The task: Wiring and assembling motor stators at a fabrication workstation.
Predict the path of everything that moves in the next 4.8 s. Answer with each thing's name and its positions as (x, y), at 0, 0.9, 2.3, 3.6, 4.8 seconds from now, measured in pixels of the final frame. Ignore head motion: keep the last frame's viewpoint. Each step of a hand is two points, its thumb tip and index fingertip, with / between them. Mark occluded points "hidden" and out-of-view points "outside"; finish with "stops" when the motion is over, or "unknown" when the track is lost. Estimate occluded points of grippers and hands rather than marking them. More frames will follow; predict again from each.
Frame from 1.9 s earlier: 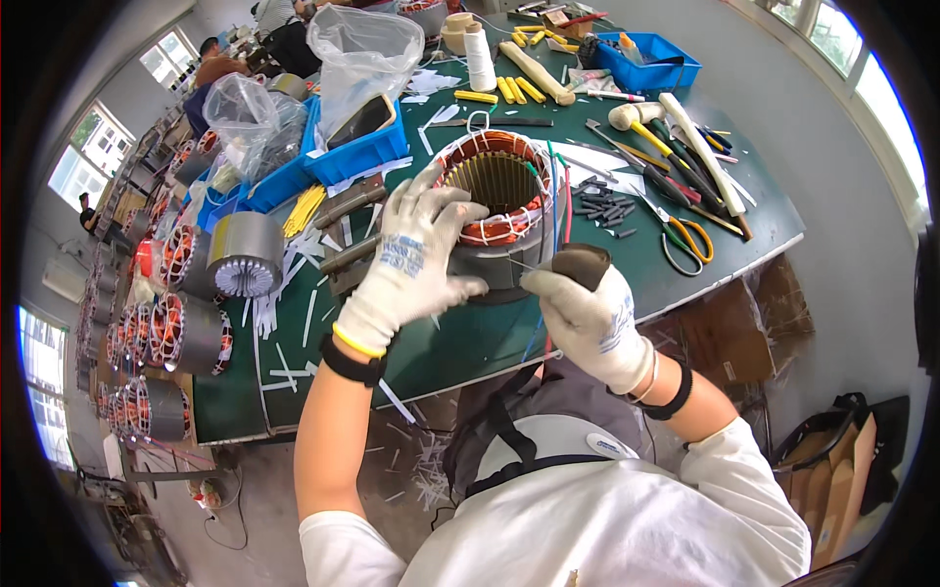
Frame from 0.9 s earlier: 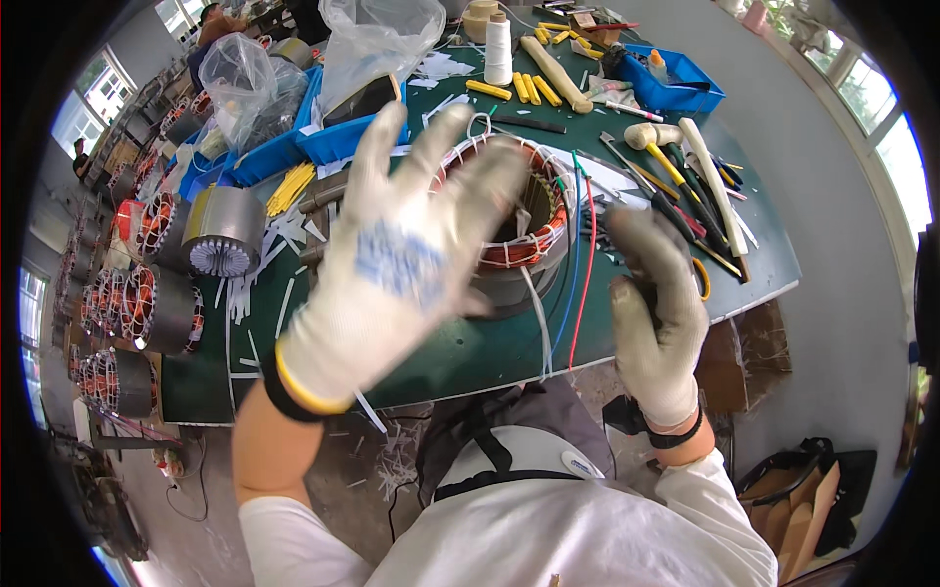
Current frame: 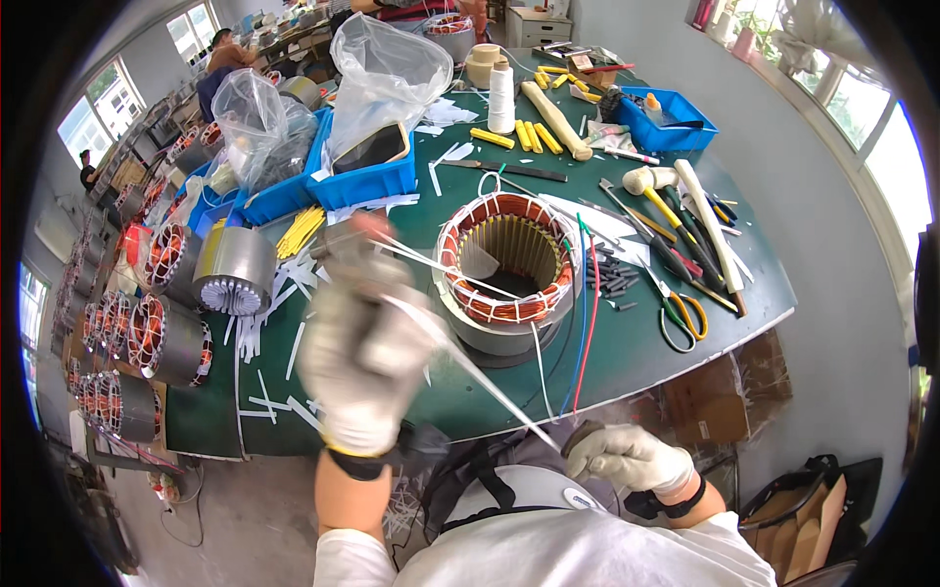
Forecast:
white lacing cord: (467, 360) (383, 410) (502, 360) (548, 412) (514, 330)
left hand: (341, 280)/(392, 254) (304, 448)/(289, 428) (495, 381)/(495, 384) (508, 328)/(520, 290) (496, 321)/(533, 294)
right hand: (597, 462)/(572, 467) (579, 425)/(578, 407) (549, 391)/(533, 361) (599, 521)/(573, 511) (503, 362)/(516, 330)

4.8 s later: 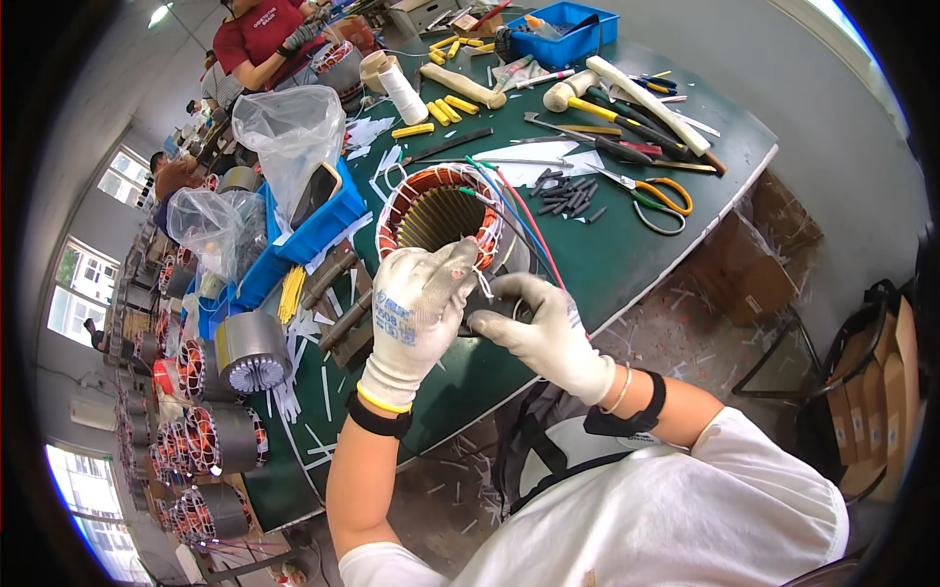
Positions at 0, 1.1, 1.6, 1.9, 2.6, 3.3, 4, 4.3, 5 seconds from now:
white lacing cord: (486, 288) (498, 295) (594, 286) (521, 338) (477, 325) (451, 352) (498, 347) stops
black insulating sleeve: hidden hidden hidden hidden hidden hidden (451, 268) (449, 272) (419, 274)
left hand: (462, 286)/(477, 246) (461, 283)/(473, 260) (493, 290)/(460, 264) (483, 315)/(448, 268) (564, 369)/(534, 329) (487, 417)/(477, 403) (466, 274)/(454, 260) (469, 270)/(460, 261) (419, 286)/(407, 277)
right hand: (481, 321)/(488, 287) (518, 349)/(503, 360) (742, 292)/(708, 287) (686, 271)/(681, 260) (608, 300)/(600, 290) (532, 350)/(532, 296) (506, 178)/(471, 133) (493, 202)/(457, 189) (490, 251)/(465, 226)

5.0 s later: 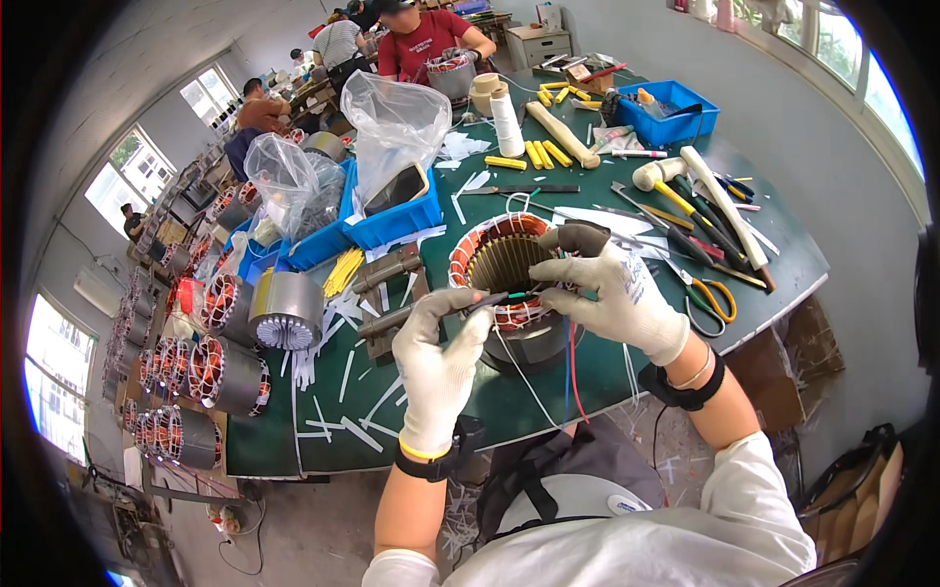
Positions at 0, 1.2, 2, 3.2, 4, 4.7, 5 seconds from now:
black insulating sleeve: (486, 302) (487, 303) (525, 287) hidden hidden (522, 297) (522, 297)
left hand: (482, 313)/(474, 301) (489, 315)/(490, 281) (523, 296)/(510, 290) (533, 323)/(534, 306) (553, 304)/(545, 289) (545, 305)/(529, 262) (530, 351)/(532, 330)
right hand: (555, 304)/(541, 274) (549, 300)/(540, 288) (550, 299)/(535, 279) (585, 327)/(550, 296) (672, 349)/(705, 344) (579, 344)/(555, 325) (571, 351)/(546, 322)

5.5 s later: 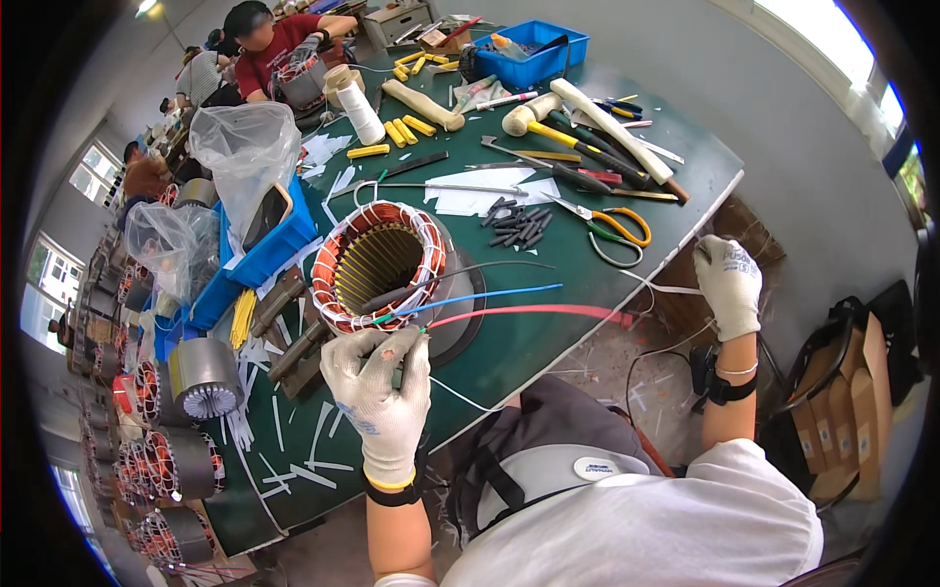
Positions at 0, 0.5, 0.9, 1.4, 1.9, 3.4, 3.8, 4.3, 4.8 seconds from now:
black insulating sleeve: hidden (538, 230) (486, 258) (365, 330) (382, 325) (399, 306) stops
black insulating sleeve: hidden hidden hidden hidden hidden (585, 307) (404, 399) (403, 337) (405, 352)
left hand: (419, 343)/(416, 339) (409, 366)/(396, 357) (533, 413)/(503, 380) (365, 345)/(355, 333) (373, 342)/(365, 332) (513, 407)/(487, 367) (416, 382)/(406, 364) (397, 352)/(385, 338) (415, 352)/(405, 347)
right hand: (700, 252)/(703, 250) (548, 239)/(542, 230) (542, 364)/(519, 357) (450, 303)/(428, 282) (453, 299)/(419, 286) (586, 295)/(572, 295) (482, 355)/(469, 318) (469, 294)/(432, 284) (465, 301)/(431, 295)

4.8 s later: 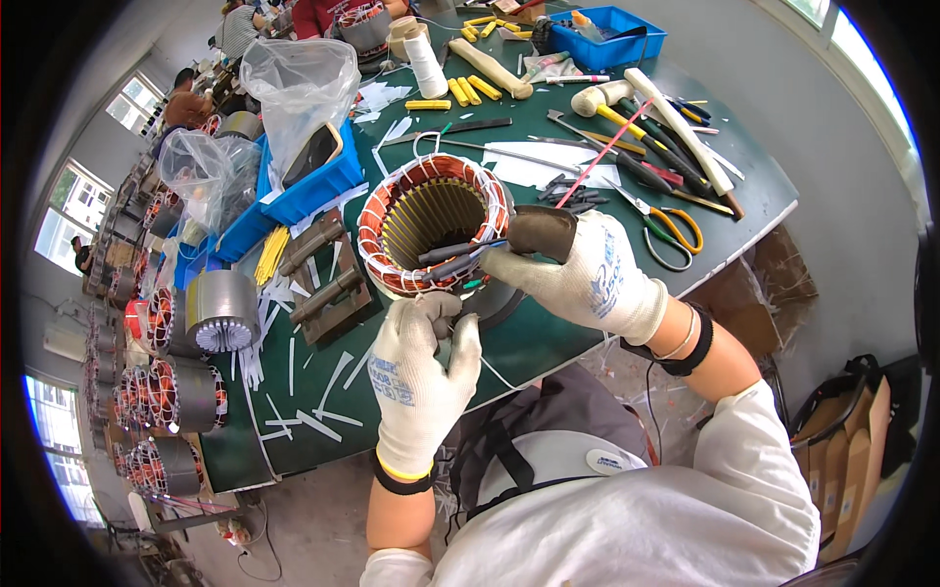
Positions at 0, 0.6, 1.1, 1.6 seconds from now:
black insulating sleeve: (445, 317) (414, 316) (440, 300) (464, 281)
left hand: (455, 318)/(446, 312) (427, 312)/(419, 303) (451, 304)/(445, 296) (475, 299)/(475, 301)

